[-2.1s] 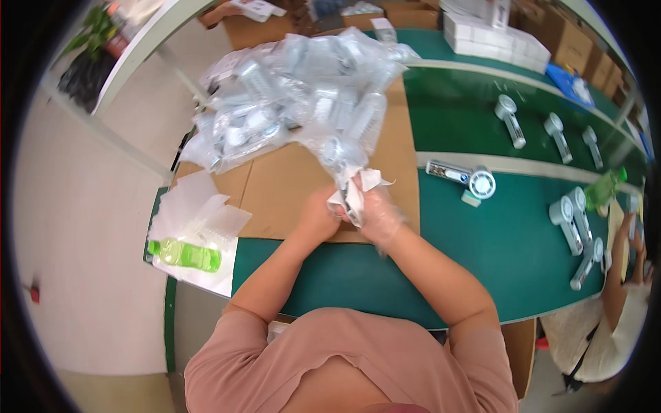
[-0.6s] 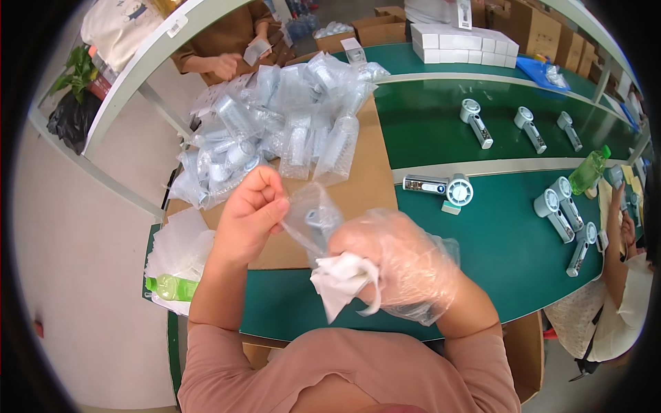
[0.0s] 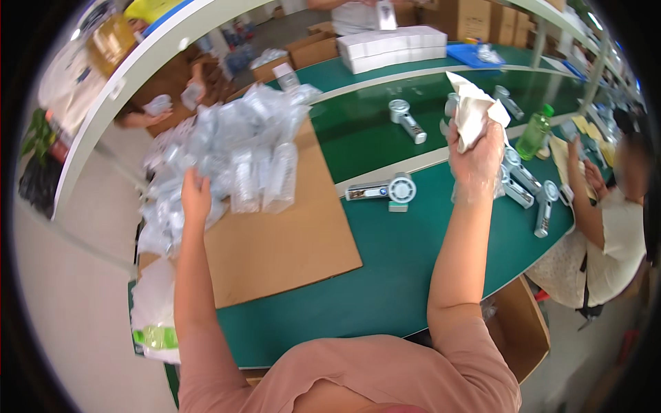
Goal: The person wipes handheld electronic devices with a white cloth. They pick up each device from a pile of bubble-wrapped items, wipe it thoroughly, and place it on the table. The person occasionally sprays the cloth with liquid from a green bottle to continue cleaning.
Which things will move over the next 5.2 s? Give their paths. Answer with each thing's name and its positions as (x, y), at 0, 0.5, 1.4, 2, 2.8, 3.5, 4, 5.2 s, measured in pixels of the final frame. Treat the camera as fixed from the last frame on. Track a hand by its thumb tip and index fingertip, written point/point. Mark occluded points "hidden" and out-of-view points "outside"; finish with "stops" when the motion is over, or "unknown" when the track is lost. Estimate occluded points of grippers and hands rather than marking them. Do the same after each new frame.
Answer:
white cloth: (474, 109) (398, 135) (306, 213) (327, 180) (339, 159) (289, 238) (292, 223) (299, 235)
light blue handheld fan: (407, 120) (405, 116) (279, 221) (233, 236) (271, 234) (279, 251) (314, 205) (302, 189)
left hand: (211, 176)/(202, 164) (250, 232)/(247, 226) (288, 250)/(299, 246) (253, 240)/(239, 226) (259, 248)/(234, 225) (286, 261)/(275, 251) (306, 238)/(292, 225) (157, 255)/(156, 256)
right hand: (495, 115)/(483, 102) (407, 126)/(423, 116) (304, 193)/(289, 199) (343, 158)/(325, 160) (352, 142)/(339, 139) (293, 214)/(290, 204) (296, 208)/(291, 212) (287, 237)/(289, 216)

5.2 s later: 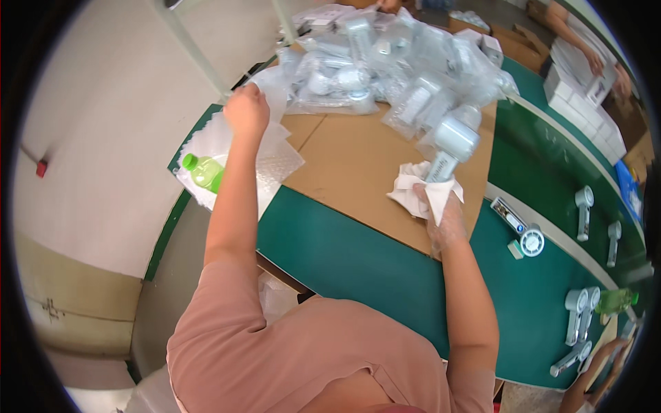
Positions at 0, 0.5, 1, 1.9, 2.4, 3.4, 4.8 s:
white cloth: (423, 192) (449, 192) (418, 201) (412, 215) (447, 204) (411, 208) (404, 187)
light blue handheld fan: (448, 153) (454, 167) (393, 172) (390, 187) (426, 176) (394, 179) (415, 148)
clear bubble wrap bag: (268, 93) (365, 142) (348, 139) (364, 138) (357, 147) (347, 148) (413, 124)
left hand: (259, 102)/(257, 103) (386, 179)/(376, 169) (375, 165)/(376, 170) (367, 168)/(369, 164) (382, 169)/(379, 166) (375, 156)/(374, 162) (405, 183)/(404, 166)
right hand: (414, 185)/(426, 168) (435, 177)/(444, 160) (421, 189)/(424, 183) (410, 213)/(420, 206) (442, 200)/(454, 192) (415, 203)/(413, 190) (415, 178)/(422, 179)

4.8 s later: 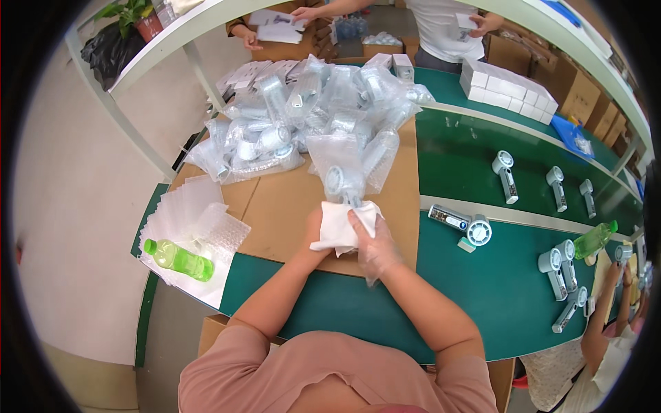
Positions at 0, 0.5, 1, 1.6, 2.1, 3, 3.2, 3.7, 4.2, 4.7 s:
white cloth: (343, 226) (351, 237) (340, 250) (371, 245) (474, 185) (506, 186) (520, 188) (574, 202) (523, 178) (477, 173)
light blue handheld fan: (344, 189) (331, 211) (314, 228) (336, 227) (302, 207) (299, 186) (317, 103) (324, 116) (324, 116) hidden
clear bubble wrap bag: (337, 167) (315, 204) (314, 230) (328, 219) (300, 208) (299, 186) (317, 103) (324, 116) (324, 116) hidden
light blue handheld fan: (505, 176) (505, 176) (505, 176) (505, 176) (505, 176) (505, 176) (505, 176) (505, 176) (505, 176) (448, 151)
left hand: (344, 223)/(340, 208) (315, 205)/(320, 208) (301, 211)/(304, 216) (304, 180)/(308, 190) (291, 206)/(287, 197) (300, 219)/(289, 211) (317, 140)/(311, 132) (366, 183)/(365, 164) (371, 244)/(373, 232) (378, 242)/(379, 234)
right hand: (349, 216)/(358, 214) (352, 222)/(346, 216) (354, 245)/(345, 234) (371, 238)/(371, 222) (490, 173)/(483, 160) (521, 175)/(519, 161) (541, 181)/(535, 162) (586, 205)/(583, 181) (538, 181)/(532, 185) (481, 179)/(492, 174)

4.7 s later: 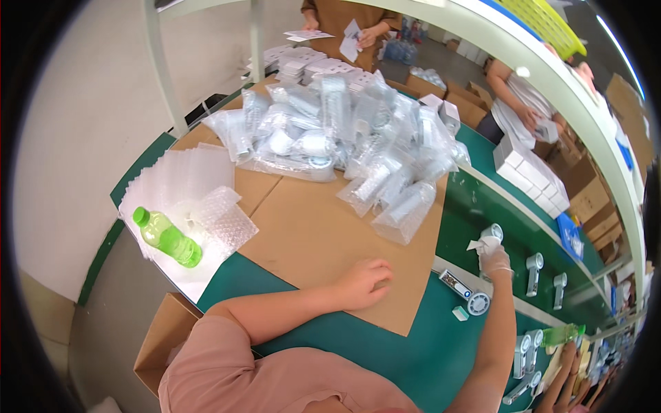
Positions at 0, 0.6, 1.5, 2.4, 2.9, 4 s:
white cloth: (483, 246) (380, 276) (383, 292) (366, 291) (374, 290) (381, 287)
light blue handheld fan: (492, 237) (393, 261) (380, 252) (393, 259) (392, 256) (382, 263)
light blue handheld fan: (465, 292) (465, 292) (466, 283) (459, 298) (454, 296) (451, 289)
small teal and white block: (460, 313) (460, 313) (460, 313) (460, 313) (460, 313) (448, 334)
left hand: (385, 288)/(389, 280) (385, 287)/(377, 249) (383, 286)/(384, 255) (365, 285)/(370, 253) (372, 284)/(375, 253) (439, 336)/(446, 328)
right hand: (485, 252)/(496, 250) (384, 296)/(391, 281) (470, 285)/(473, 280) (483, 311)/(485, 294) (469, 314)/(475, 295) (474, 298)/(472, 290)

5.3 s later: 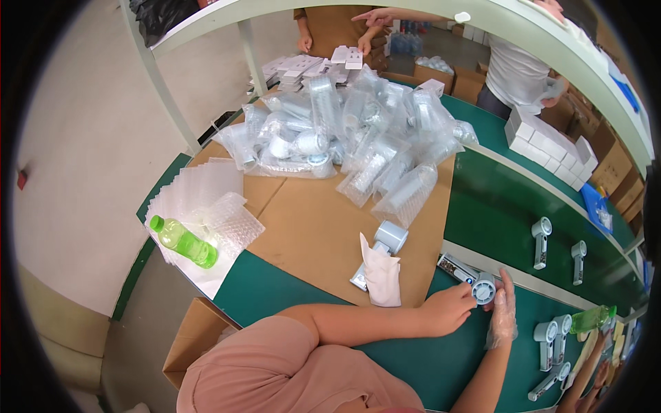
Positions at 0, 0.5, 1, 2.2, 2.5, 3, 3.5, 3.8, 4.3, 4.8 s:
left hand: (467, 313)/(470, 307) (353, 231)/(355, 225) (335, 221)/(333, 212) (337, 224)/(335, 216) (336, 224)/(335, 215) (338, 223)/(336, 215) (338, 223)/(336, 214) (334, 218)/(332, 209) (238, 136)/(227, 135) (352, 256)/(355, 239)
right hand: (503, 290)/(504, 270) (531, 288)/(521, 278) (529, 286)/(521, 278) (526, 286)/(518, 278) stops

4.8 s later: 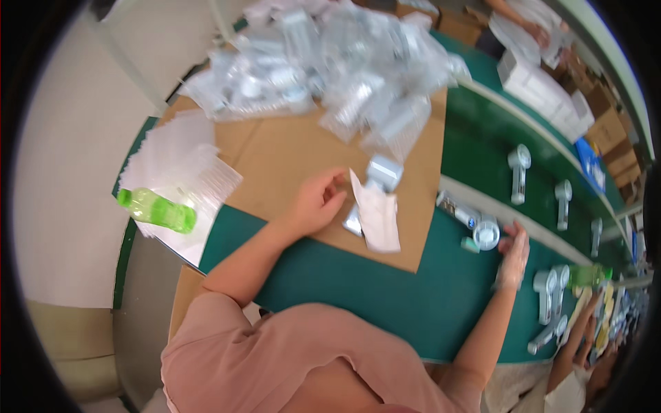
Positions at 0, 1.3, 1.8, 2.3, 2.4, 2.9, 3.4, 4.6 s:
white cloth: (377, 215) (363, 205) (377, 230) (442, 190) (425, 190) (374, 228) (397, 244) (414, 197)
green plastic bottle: (158, 210) (158, 210) (158, 210) (158, 210) (158, 210) (158, 210) (159, 207) (368, 261)
left hand: (342, 197)/(343, 177) (343, 187)/(344, 169) (364, 230)/(393, 201) (99, 223)/(80, 225) (123, 216)/(99, 211) (132, 216)/(111, 219) (161, 197)/(142, 196) (372, 233)/(392, 262)
right hand: (524, 232)/(516, 223) (557, 250)/(551, 236) (362, 251)/(366, 210) (444, 197)/(440, 184) (417, 221)/(419, 198) (393, 214)/(399, 194) (420, 230)/(406, 216) (434, 196)/(423, 191)

